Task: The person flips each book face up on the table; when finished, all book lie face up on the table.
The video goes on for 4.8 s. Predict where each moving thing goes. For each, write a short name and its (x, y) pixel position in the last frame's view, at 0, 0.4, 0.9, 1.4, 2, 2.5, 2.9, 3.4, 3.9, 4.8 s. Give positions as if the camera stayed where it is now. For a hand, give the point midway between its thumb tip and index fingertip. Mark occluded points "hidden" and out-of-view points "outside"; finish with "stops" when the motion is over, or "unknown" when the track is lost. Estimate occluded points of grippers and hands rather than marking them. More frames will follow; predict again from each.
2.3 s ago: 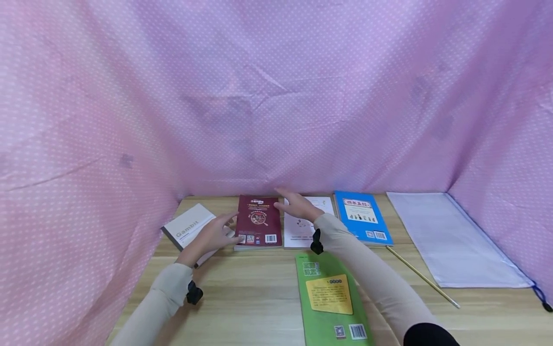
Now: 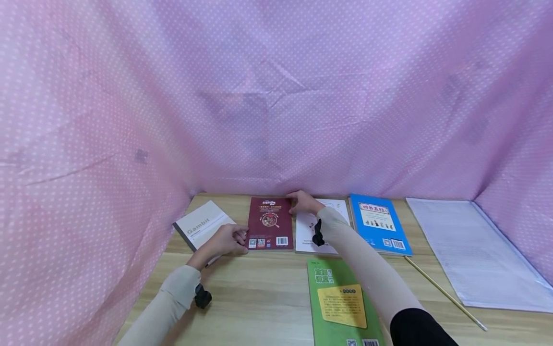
right hand: (286, 206) (286, 206) (286, 208) (286, 208) (285, 208) (285, 203) (284, 198) (284, 196) (282, 193) (284, 191)

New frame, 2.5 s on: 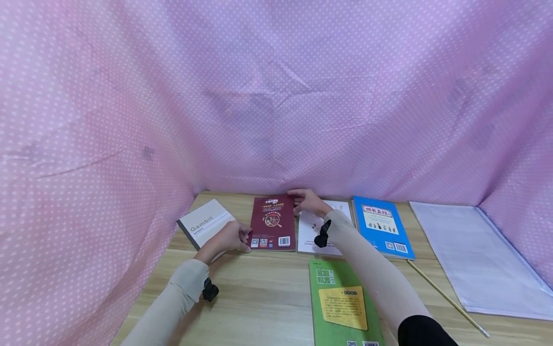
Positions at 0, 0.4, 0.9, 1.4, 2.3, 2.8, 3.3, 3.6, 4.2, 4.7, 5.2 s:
left hand: (248, 242) (248, 243) (248, 243) (247, 244) (252, 244) (255, 245) (261, 247) (263, 247) (266, 248) (274, 233) (280, 218)
right hand: (289, 204) (288, 198) (287, 196) (286, 193) (287, 191) (288, 191) (289, 190) (287, 190) (282, 185) stops

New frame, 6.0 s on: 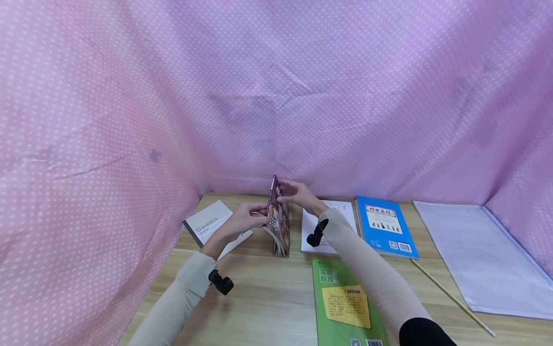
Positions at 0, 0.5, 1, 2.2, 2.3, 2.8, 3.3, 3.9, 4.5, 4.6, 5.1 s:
maroon book with cartoon cover: (276, 216) (272, 216) (263, 217) (258, 220) (258, 221) (260, 220) (261, 222) (269, 224) (273, 224) stops
left hand: (268, 214) (260, 215) (248, 217) (234, 224) (233, 224) (234, 225) (236, 228) (242, 234) (245, 236) stops
right hand: (275, 190) (272, 198) (268, 203) (270, 212) (270, 213) (272, 213) (274, 214) (280, 215) (284, 214) stops

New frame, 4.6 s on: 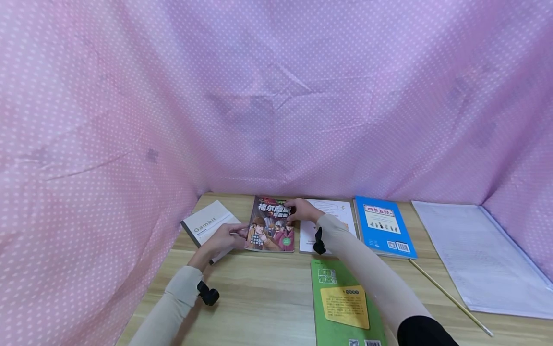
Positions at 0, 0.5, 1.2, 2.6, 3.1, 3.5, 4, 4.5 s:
left hand: (245, 237) (247, 238) (249, 238) (250, 239) (248, 240) (249, 238) (264, 232) (291, 237)
right hand: (283, 214) (284, 213) (286, 213) (285, 211) (285, 211) (285, 211) (290, 207) (308, 203)

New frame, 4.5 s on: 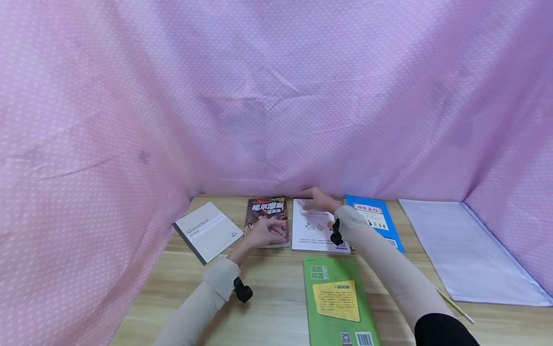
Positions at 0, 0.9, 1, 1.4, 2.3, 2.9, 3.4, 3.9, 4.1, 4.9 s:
left hand: (283, 236) (293, 243) stops
right hand: (300, 202) (329, 203) (331, 204) (335, 202) (336, 207) stops

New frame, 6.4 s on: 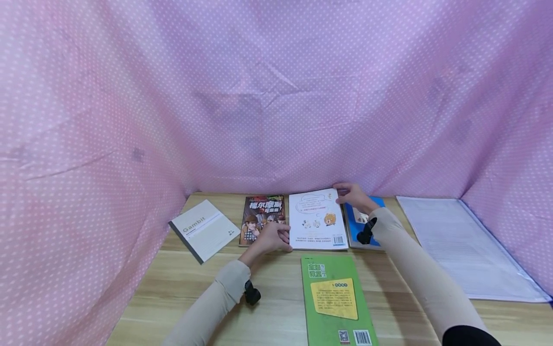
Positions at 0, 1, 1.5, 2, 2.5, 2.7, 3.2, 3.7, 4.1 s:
white book with lion drawing: (316, 220) (318, 220) (318, 218) (319, 216) (320, 214) (320, 213) (318, 212) (315, 211) (310, 210)
left hand: (289, 241) (289, 242) (290, 242) (290, 242) (294, 243) (296, 244) (297, 243) (310, 232) (307, 224)
right hand: (334, 195) (337, 190) (338, 188) (338, 187) (337, 186) (334, 185) (331, 186) (325, 187) (318, 192)

